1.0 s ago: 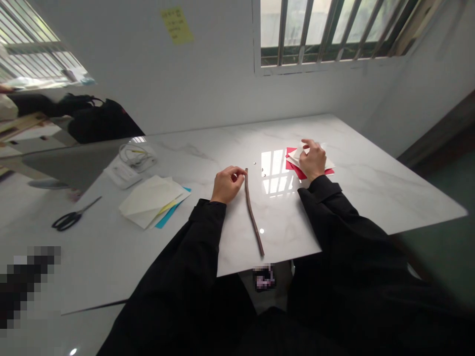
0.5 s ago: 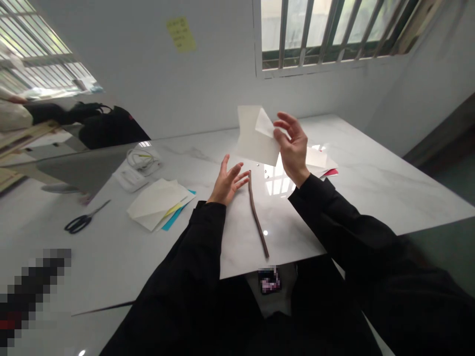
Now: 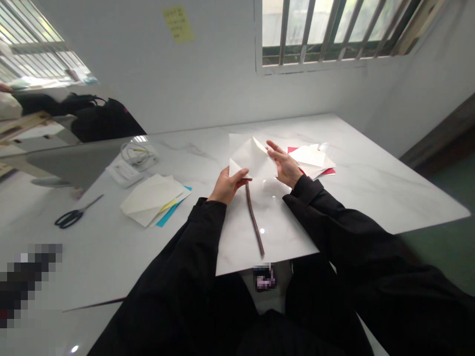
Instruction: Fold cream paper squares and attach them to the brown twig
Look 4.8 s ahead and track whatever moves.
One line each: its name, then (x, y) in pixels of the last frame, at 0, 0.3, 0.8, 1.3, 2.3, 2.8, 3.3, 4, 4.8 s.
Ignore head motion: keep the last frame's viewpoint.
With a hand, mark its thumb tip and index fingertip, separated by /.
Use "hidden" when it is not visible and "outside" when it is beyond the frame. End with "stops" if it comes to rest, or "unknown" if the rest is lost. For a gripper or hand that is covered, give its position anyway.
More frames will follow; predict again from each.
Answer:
cream paper square: (250, 159) (241, 153) (242, 154) (243, 155) (244, 159) (244, 160) (244, 159) (244, 159) (237, 158)
left hand: (249, 170)/(244, 166) (239, 164)/(231, 164) (240, 165)/(231, 165) (241, 165)/(231, 166) (240, 166)/(235, 166) (241, 166)/(236, 166) (240, 166)/(236, 166) (240, 166)/(236, 166) (231, 166)/(227, 165)
right hand: (268, 151)/(267, 143) (262, 158)/(259, 156) (256, 173)/(254, 171) (256, 175)/(252, 172) (254, 180)/(248, 172) (254, 179)/(247, 172) (254, 179)/(246, 172) (254, 179)/(248, 174) (256, 156)/(252, 168)

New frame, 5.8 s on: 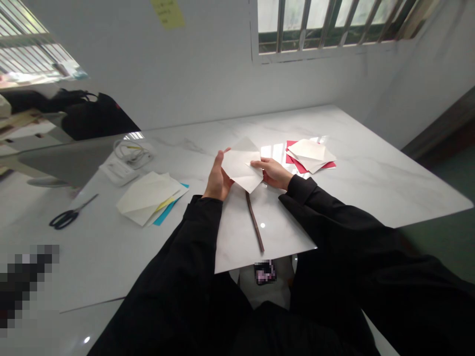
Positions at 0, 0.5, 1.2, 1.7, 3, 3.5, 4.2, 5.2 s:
left hand: (226, 149)/(233, 150) (223, 148)/(239, 150) (246, 165)/(243, 162) (248, 167)/(243, 162) (245, 165)/(241, 162) (241, 158)/(240, 158) (231, 151)/(242, 152) (244, 164)/(241, 163)

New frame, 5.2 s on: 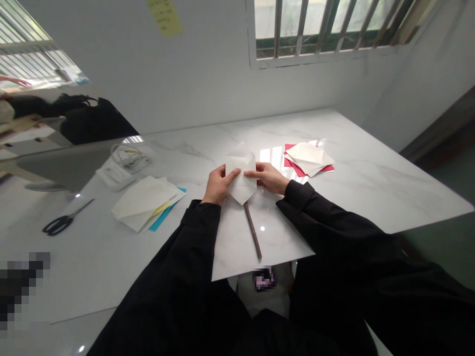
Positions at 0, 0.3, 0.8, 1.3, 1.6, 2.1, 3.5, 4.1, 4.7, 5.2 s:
cream paper square: (241, 173) (241, 173) (243, 174) (249, 168) (249, 169) (249, 172) (253, 164) stops
left hand: (242, 169)/(239, 167) (243, 169)/(240, 169) (244, 168)/(243, 169) (242, 164)/(240, 170) (242, 166)/(237, 172) (241, 166)/(235, 172) (258, 185)/(257, 180) (261, 184)/(258, 182) (259, 182)/(258, 178) (256, 183)/(254, 172)
right hand: (242, 174)/(242, 171) (240, 174)/(243, 173) (240, 172)/(243, 175) (246, 164)/(248, 168) (246, 164)/(249, 166) (246, 170)/(248, 171) (251, 166)/(252, 166) (252, 168)/(250, 168) (251, 166)/(252, 166) (255, 163)/(254, 164)

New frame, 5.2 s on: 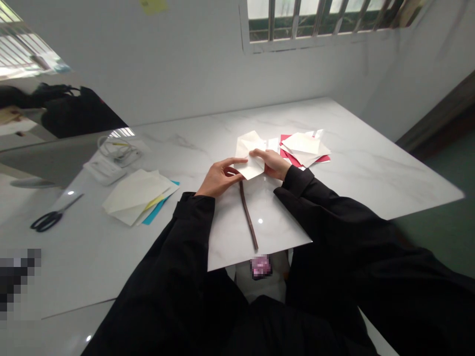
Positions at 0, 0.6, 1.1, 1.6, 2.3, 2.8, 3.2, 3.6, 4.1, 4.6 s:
cream paper square: (250, 154) (247, 154) (247, 154) (246, 154) (241, 155) (236, 155) (230, 149) (233, 149) (231, 156) (236, 146)
left hand: (250, 175)/(248, 164) (253, 172)/(251, 173) (255, 173)/(252, 175) (251, 170)/(247, 171) (244, 167)/(231, 144) (226, 152)/(215, 140) (215, 147)/(209, 139) (224, 154)/(220, 149) (225, 160)/(212, 157) (221, 163)/(216, 154)
right hand: (249, 154)/(249, 155) (245, 160)/(246, 160) (246, 159)/(246, 160) (244, 161)/(245, 161) (240, 159)/(241, 163) (242, 155)/(244, 154) (242, 160)/(246, 155) (246, 155)/(248, 153) (243, 156)/(246, 149) (248, 148)/(256, 146)

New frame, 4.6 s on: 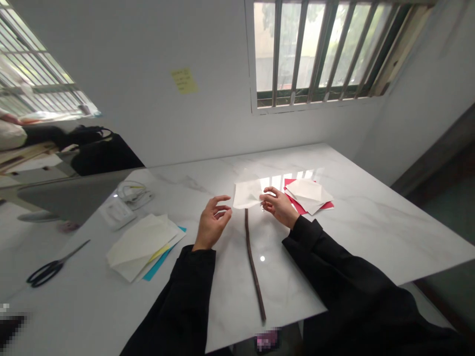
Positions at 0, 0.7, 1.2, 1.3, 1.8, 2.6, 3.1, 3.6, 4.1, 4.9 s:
cream paper square: (248, 194) (242, 197) (227, 188) (235, 190) (254, 233) (261, 250) (262, 248) (262, 246) (260, 236) (259, 233)
brown twig: (252, 265) (252, 265) (247, 266) (236, 266) (200, 273) stops
left hand: (234, 210)/(230, 201) (239, 210)/(233, 204) (221, 199)/(214, 201) (226, 202)/(219, 204) (241, 250)/(240, 247) (252, 268)/(256, 255) (247, 254)/(249, 256) (257, 270)/(257, 263) (251, 255)/(250, 258) (251, 258)/(250, 260)
right hand: (260, 197)/(266, 192) (254, 206)/(254, 202) (248, 240)/(248, 239) (242, 246)/(238, 242) (267, 229)/(265, 227) (270, 243)/(261, 236) (268, 258)/(267, 246) (273, 248)/(265, 240) (273, 260)/(269, 244) (276, 243)/(275, 243)

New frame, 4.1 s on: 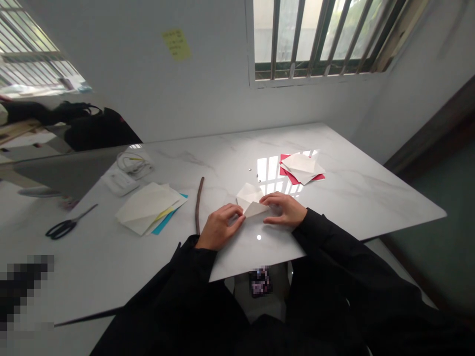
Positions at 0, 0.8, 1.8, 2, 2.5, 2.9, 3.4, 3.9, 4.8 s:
left hand: (243, 216)/(243, 219) (244, 219)/(243, 222) (245, 215)/(242, 220) (245, 215)/(242, 220) (245, 214)/(242, 218) (245, 214)/(250, 207) (248, 212)/(251, 208) (244, 209)/(246, 206) (250, 216)/(249, 199)
right hand: (264, 221)/(260, 209) (267, 209)/(266, 210) (266, 206)/(271, 210) (266, 206)/(271, 210) (265, 205)/(270, 208) (266, 204)/(269, 206) (265, 205)/(258, 206) (255, 219)/(251, 215) (252, 216)/(247, 208)

